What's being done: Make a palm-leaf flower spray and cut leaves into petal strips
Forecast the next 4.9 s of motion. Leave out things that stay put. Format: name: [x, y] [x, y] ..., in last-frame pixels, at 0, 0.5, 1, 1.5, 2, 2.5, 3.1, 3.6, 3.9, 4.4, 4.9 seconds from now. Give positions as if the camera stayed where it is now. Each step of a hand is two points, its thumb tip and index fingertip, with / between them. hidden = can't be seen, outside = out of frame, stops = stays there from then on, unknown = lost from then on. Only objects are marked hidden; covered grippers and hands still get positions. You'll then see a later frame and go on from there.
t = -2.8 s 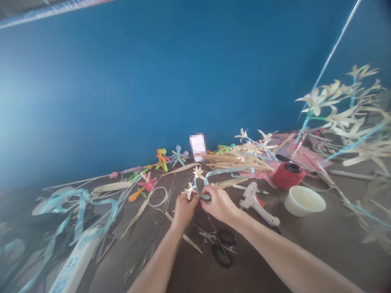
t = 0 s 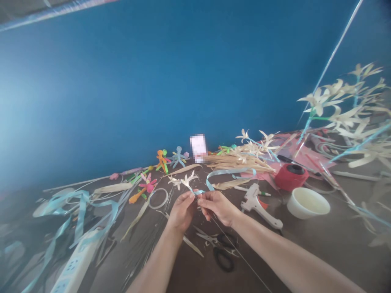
palm-leaf flower spray on a thin stem: [189, 186] [189, 186] [194, 187] [189, 187] [188, 187] [184, 188] [191, 186] [197, 187] stops
left hand: [194, 195]/[197, 192] [193, 194]/[195, 193] [199, 196]/[198, 192] [197, 194]/[196, 193] [197, 194]/[195, 193] [194, 194]/[194, 194] [198, 195]/[197, 196] [204, 198]/[204, 200] [203, 198]/[204, 200] [203, 198]/[202, 200] [202, 198]/[201, 199]
right hand: [199, 201]/[204, 208] [199, 198]/[198, 202] [206, 189]/[210, 196] [208, 188]/[210, 193] [204, 192]/[206, 196] [203, 196]/[204, 201] [206, 191]/[205, 188] [206, 195]/[205, 194] stops

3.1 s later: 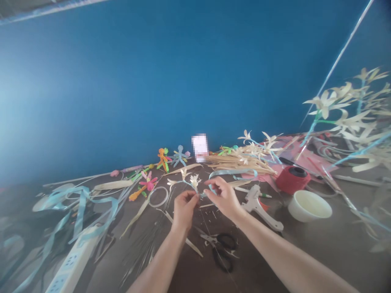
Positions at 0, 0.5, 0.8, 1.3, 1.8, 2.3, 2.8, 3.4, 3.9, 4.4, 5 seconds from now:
palm-leaf flower spray on a thin stem: [192, 185] [198, 186] [199, 187] [199, 188] [199, 187] [198, 190] [196, 190] [195, 190] stops
left hand: [199, 195]/[198, 196] [205, 198]/[205, 200] [204, 198]/[205, 200] [204, 197]/[203, 200] [203, 197]/[202, 199] [201, 196]/[200, 197] stops
right hand: [208, 190]/[207, 188] [207, 194]/[206, 193] [206, 194]/[206, 193] [207, 194]/[206, 194] [207, 193]/[205, 194] [203, 196]/[202, 199] [205, 196]/[207, 201] [204, 198]/[206, 200] [204, 197]/[205, 199] [205, 197]/[202, 198] [203, 200]/[203, 200]

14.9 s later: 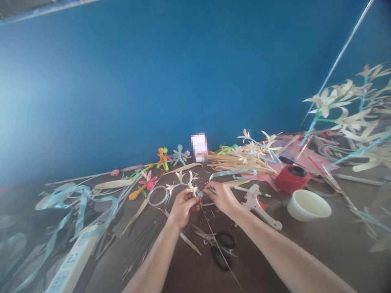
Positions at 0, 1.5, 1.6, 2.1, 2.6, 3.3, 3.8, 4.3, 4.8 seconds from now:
palm-leaf flower spray on a thin stem: [192, 188] [184, 190] [185, 190] [187, 188] [185, 188] [187, 190] [188, 190] [188, 189] [181, 188]
light blue ribbon strip: [218, 174] [215, 177] [215, 177] [215, 178] [215, 179] [217, 179] [218, 179] [219, 178] [213, 212]
left hand: [199, 197]/[198, 192] [194, 191]/[194, 191] [193, 191]/[194, 192] [195, 192]/[196, 193] [193, 191]/[196, 191] [197, 194]/[200, 192] [198, 195]/[200, 194] [197, 194]/[199, 192] [191, 191]/[193, 192]
right hand: [206, 190]/[205, 192] [200, 204]/[194, 202] [200, 204]/[195, 204] [202, 211]/[195, 202] [197, 212]/[196, 207] [204, 198]/[204, 202] [206, 197]/[206, 195] [208, 197]/[204, 190] [201, 200]/[197, 196]

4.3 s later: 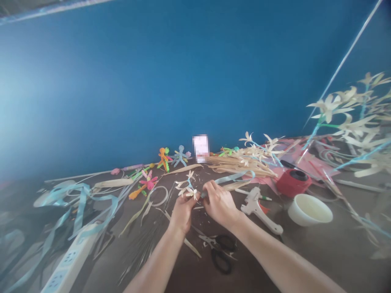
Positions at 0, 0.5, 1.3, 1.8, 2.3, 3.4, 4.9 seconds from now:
palm-leaf flower spray on a thin stem: [189, 190] [183, 188] [117, 168] [128, 168] [138, 180] [160, 190] [185, 191]
light blue ribbon strip: [221, 180] [215, 214] [191, 167] [190, 187] [193, 191] [196, 196] [207, 183]
left hand: [198, 195]/[200, 193] [193, 192]/[194, 193] [132, 168]/[126, 170] [145, 173]/[140, 173] [153, 188]/[150, 187] [173, 198]/[172, 195] [199, 202]/[198, 201]
right hand: [209, 199]/[205, 192] [203, 201]/[198, 198] [222, 169]/[223, 173] [220, 163]/[217, 148] outside outside [206, 197]/[206, 202]

